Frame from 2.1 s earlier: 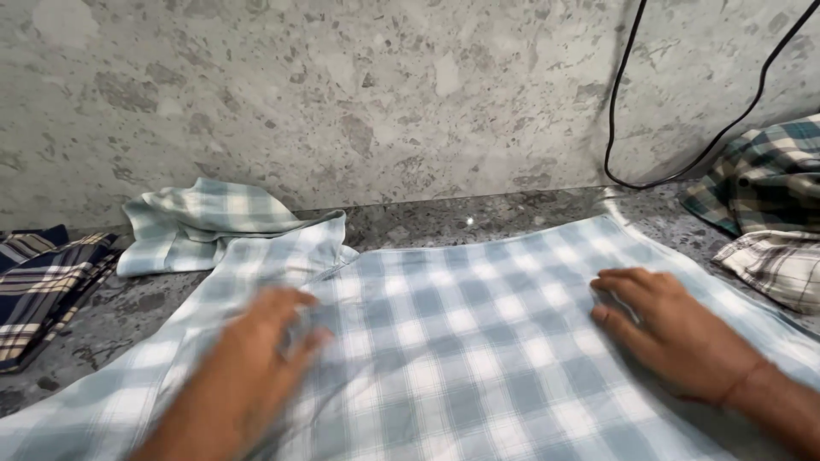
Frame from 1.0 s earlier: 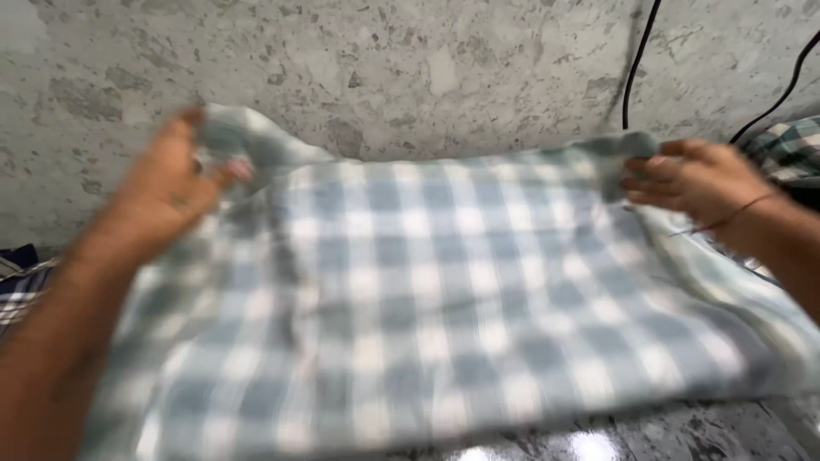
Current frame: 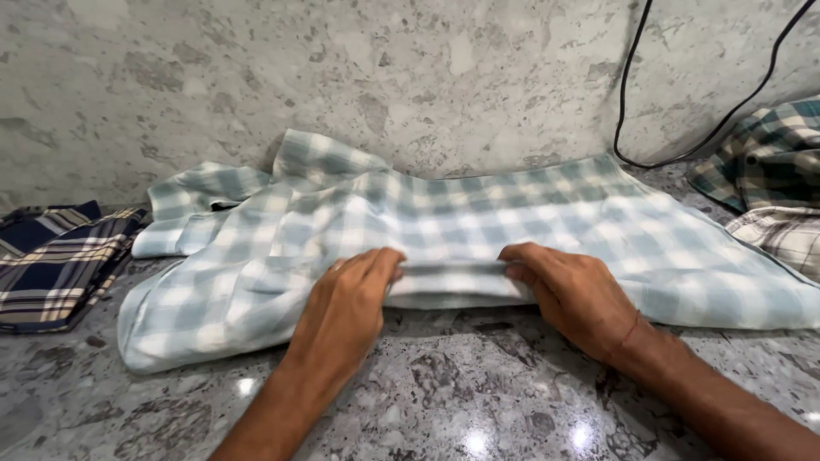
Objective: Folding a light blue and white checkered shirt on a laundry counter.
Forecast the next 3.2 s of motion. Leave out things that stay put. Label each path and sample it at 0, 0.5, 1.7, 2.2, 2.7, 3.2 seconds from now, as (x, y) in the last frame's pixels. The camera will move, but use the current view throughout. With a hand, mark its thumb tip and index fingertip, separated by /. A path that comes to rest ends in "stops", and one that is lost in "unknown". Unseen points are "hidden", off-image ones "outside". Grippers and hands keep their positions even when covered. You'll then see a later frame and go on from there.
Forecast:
light blue and white checkered shirt: (442, 250) (440, 234) (433, 214) (428, 203) (431, 212) (447, 213)
left hand: (392, 275)/(398, 265) (318, 258)/(354, 194) (346, 230)/(348, 210) (322, 175)/(328, 170) (393, 218)/(328, 154) (242, 184)/(234, 116)
right hand: (509, 282)/(506, 265) (547, 252)/(526, 210) (506, 251)/(510, 221) (536, 177)/(523, 164) (516, 182)/(558, 157) (613, 169)/(616, 157)

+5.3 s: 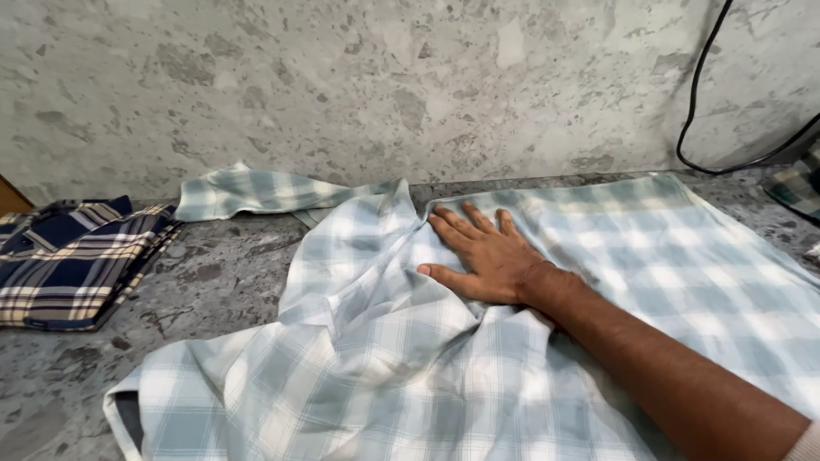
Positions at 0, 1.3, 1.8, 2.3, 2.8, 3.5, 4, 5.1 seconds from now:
light blue and white checkered shirt: (493, 339) (490, 315) (463, 350) (466, 347) (484, 345) (478, 319) (475, 316) (487, 289)
left hand: (303, 434)/(281, 419) (328, 231)/(312, 187) (244, 290)/(249, 290) (220, 322)/(184, 309) (260, 367)/(222, 334) (373, 286)/(349, 241) (386, 258)/(348, 241) (370, 214)/(359, 184)
right hand: (431, 268)/(441, 213) (608, 239)/(611, 195) (601, 245)/(605, 201) (605, 243)/(611, 201) (606, 242)/(612, 200) (609, 246)/(625, 197) (607, 258)/(628, 202) (601, 209)/(620, 172)

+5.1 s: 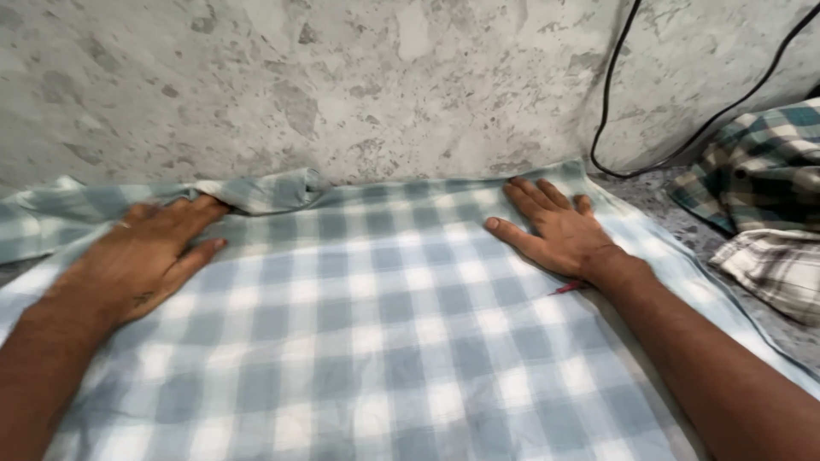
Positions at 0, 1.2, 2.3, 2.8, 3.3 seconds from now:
light blue and white checkered shirt: (378, 327) (362, 344) (344, 337) (337, 391) (349, 388)
left hand: (228, 247)/(217, 208) (210, 336)/(167, 279) (267, 357)/(224, 297) outside outside
right hand: (493, 229)/(513, 187) (501, 275)/(528, 224) (444, 306)/(453, 264) (496, 384)/(507, 306) (496, 390)/(510, 311)

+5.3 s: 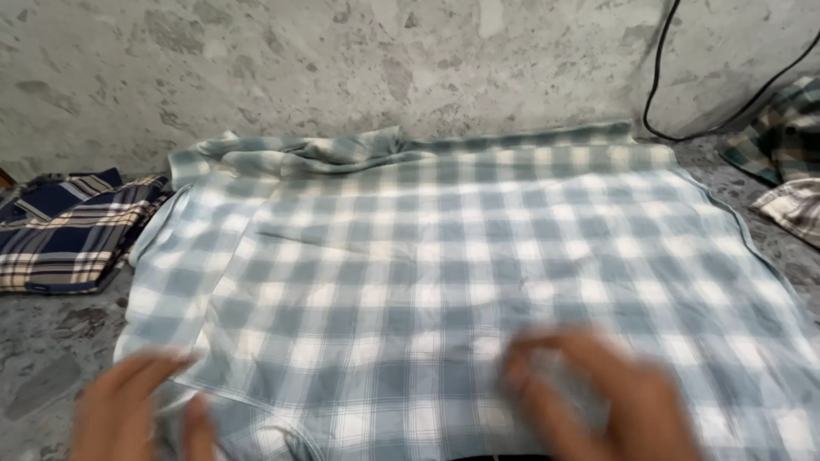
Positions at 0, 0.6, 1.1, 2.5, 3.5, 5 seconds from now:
light blue and white checkered shirt: (442, 288) (444, 254) (435, 236) (437, 273) (442, 259) (459, 237)
left hand: (196, 393)/(183, 361) (359, 247)/(323, 215) (336, 211)/(311, 190) (423, 348)/(385, 288) (339, 368)/(328, 331) (404, 263)/(421, 233)

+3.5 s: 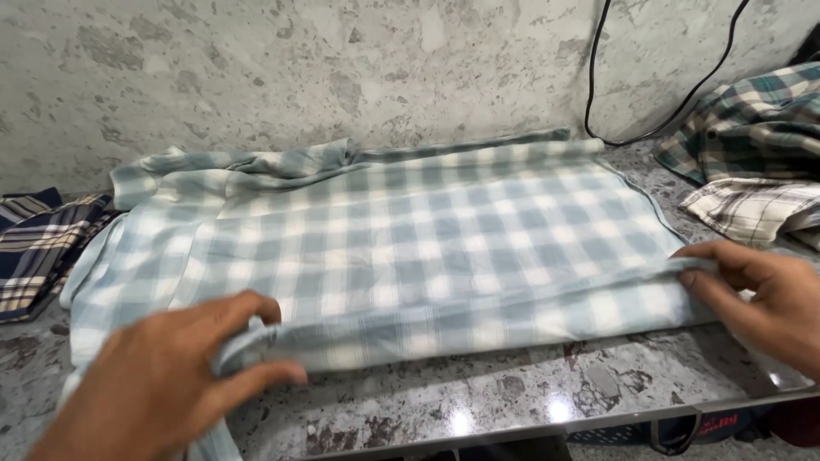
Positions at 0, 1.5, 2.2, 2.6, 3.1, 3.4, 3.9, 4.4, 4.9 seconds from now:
light blue and white checkered shirt: (384, 250) (405, 229) (389, 211) (392, 214) (386, 216) (391, 218) (388, 215) stops
left hand: (280, 361)/(271, 327) (350, 256)/(366, 226) (428, 276)/(412, 244) (426, 285)/(414, 244) (398, 292)/(392, 250) (401, 294)/(392, 249) (399, 291)/(390, 248) (402, 293)/(393, 249) (405, 296)/(395, 248)
right hand: (688, 285)/(677, 270) (637, 206)/(654, 204) (554, 232)/(553, 227) (475, 277)/(477, 234) (613, 250)/(612, 209) (458, 258)/(460, 254) (556, 257)/(559, 214) (637, 246)/(624, 209) (640, 247)/(637, 201)

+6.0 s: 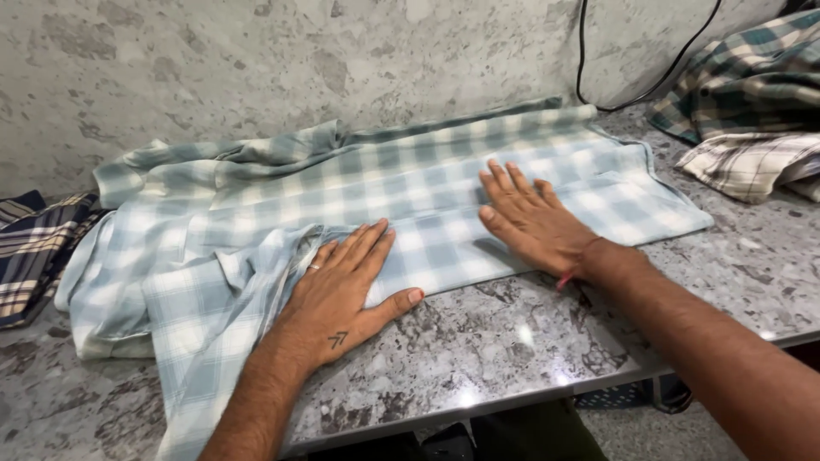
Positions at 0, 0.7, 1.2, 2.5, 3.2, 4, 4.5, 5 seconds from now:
light blue and white checkered shirt: (372, 202) (374, 202) (375, 207) (362, 225) (351, 205) (372, 223) (374, 220) (383, 221)
left hand: (416, 296)/(386, 233) (416, 297)/(389, 236) (393, 303)/(361, 247) (160, 334)/(104, 347) (161, 331)/(122, 288) (132, 262)/(121, 256) (130, 263)/(121, 254) (136, 316)/(116, 280)
right hand: (482, 220)/(485, 171) (581, 201)/(589, 155) (587, 209)/(594, 159) (232, 319)/(234, 342) (323, 233)/(320, 254) (520, 390)/(476, 369) (644, 323)/(573, 300) (592, 188)/(596, 180)

